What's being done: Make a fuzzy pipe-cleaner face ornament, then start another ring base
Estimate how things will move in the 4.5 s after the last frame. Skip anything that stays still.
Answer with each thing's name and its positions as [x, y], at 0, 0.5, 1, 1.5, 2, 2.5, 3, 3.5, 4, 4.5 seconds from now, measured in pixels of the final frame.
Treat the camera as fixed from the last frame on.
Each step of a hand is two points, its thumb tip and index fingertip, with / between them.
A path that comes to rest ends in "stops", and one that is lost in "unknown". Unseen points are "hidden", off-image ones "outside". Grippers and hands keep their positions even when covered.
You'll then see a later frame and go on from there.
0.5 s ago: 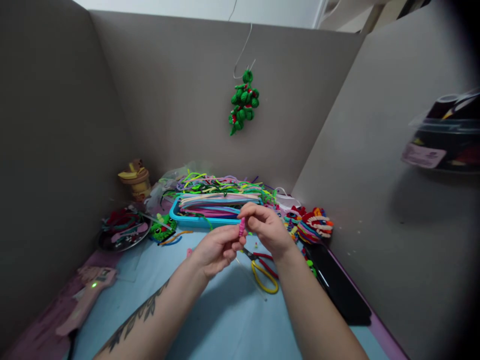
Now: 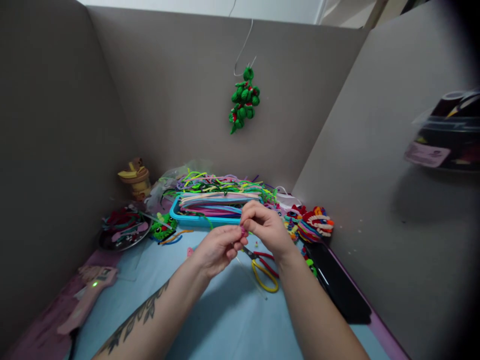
small pink pipe-cleaner piece: [245, 232] [244, 220] [245, 216] [241, 218] [239, 219] [184, 229] [104, 242] [103, 242] [174, 239] [206, 254]
short blue pipe cleaner: [185, 231] [185, 231] [185, 231] [185, 231] [185, 231] [176, 238] [170, 244] [160, 240] [187, 245] [209, 263]
left hand: [248, 229]/[244, 236] [246, 227]/[244, 232] [236, 217]/[239, 222] [242, 223]/[243, 230] [242, 223]/[245, 228] [186, 232]/[189, 237] [111, 243]/[110, 244] [110, 245]/[108, 244] [173, 244]/[179, 241] [203, 257]/[207, 258]
right hand: [241, 221]/[243, 227] [246, 213]/[240, 213] [244, 217]/[245, 221] [239, 219]/[241, 221] [240, 215]/[241, 219] [207, 235]/[206, 239] [180, 244]/[177, 244] [175, 244]/[175, 246] [203, 251]/[204, 249] [209, 273]/[209, 261]

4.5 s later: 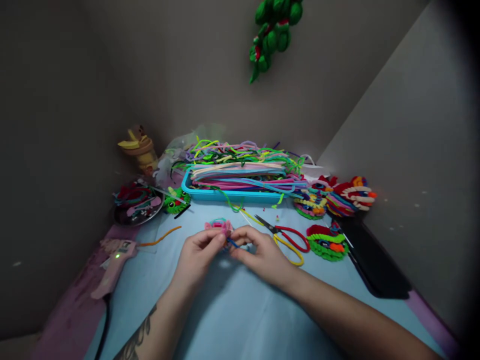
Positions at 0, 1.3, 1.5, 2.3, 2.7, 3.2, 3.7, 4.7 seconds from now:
small pink pipe-cleaner piece: [226, 231] [234, 238] [234, 238] [237, 240] [237, 246] [240, 255] [240, 246] [239, 241]
short blue pipe cleaner: [233, 243] [237, 245] [236, 245] [238, 246] [238, 252] [240, 261] [235, 252] [237, 250]
left hand: [224, 235]/[227, 235] [237, 241]/[238, 245] [236, 239]/[235, 248] [237, 243]/[237, 254] [238, 244]/[232, 256] [243, 258]/[237, 261] [238, 244]/[234, 253] [240, 250]/[236, 242]
right hand: [231, 252]/[230, 238] [237, 243]/[238, 247] [236, 244]/[239, 245] [237, 244]/[237, 241] [235, 248]/[235, 248] [238, 255]/[236, 251] [235, 249]/[227, 240] [237, 243]/[240, 248]

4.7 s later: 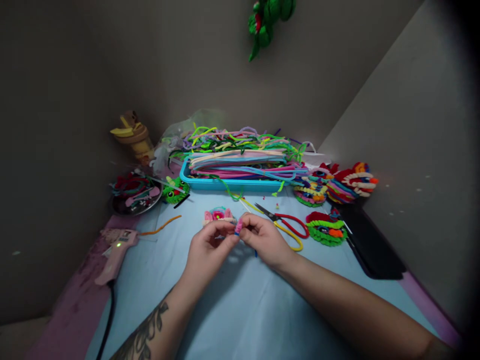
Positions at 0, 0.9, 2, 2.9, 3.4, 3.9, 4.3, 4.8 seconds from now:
small pink pipe-cleaner piece: [239, 228] [234, 231] [228, 224] [231, 225] [230, 225] [231, 226] stops
left hand: [240, 236]/[235, 229] [236, 239]/[242, 225] [230, 226]/[231, 229] [235, 229]/[235, 235] [234, 227]/[233, 236] [234, 227]/[233, 235] [234, 228]/[232, 236] [237, 232]/[233, 239]

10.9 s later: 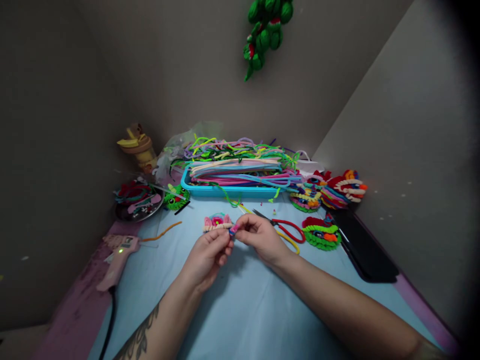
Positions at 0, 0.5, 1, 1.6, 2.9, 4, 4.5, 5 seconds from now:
right hand: [233, 234]/[235, 231] [233, 234]/[232, 232] [232, 233]/[233, 232] [233, 228]/[236, 226] [235, 229]/[240, 221] [234, 227]/[234, 229] [234, 227]/[236, 222] [236, 229]/[235, 225]

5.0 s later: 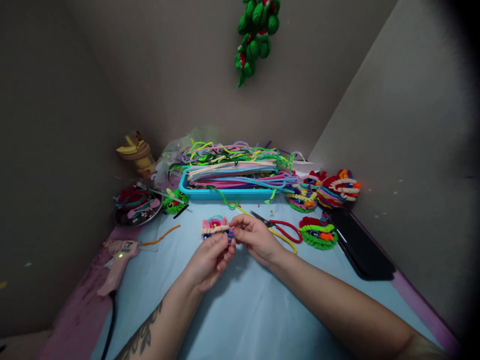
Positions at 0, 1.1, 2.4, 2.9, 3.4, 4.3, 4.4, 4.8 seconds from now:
small pink pipe-cleaner piece: [232, 231] [229, 231] [233, 230] [234, 233] [233, 232] [230, 231] [225, 229] [219, 227]
left hand: [233, 235]/[233, 244] [230, 234]/[229, 232] [238, 240]/[233, 242] [236, 244]/[234, 249] [236, 242]/[232, 234] [232, 235]/[232, 239] [229, 233]/[230, 237] [222, 228]/[223, 231]
right hand: [231, 231]/[231, 227] [231, 227]/[233, 232] [235, 226]/[235, 232] [235, 227]/[234, 234] [234, 228]/[233, 233] [234, 229]/[234, 231] [237, 223]/[235, 221] [278, 236]/[277, 234]

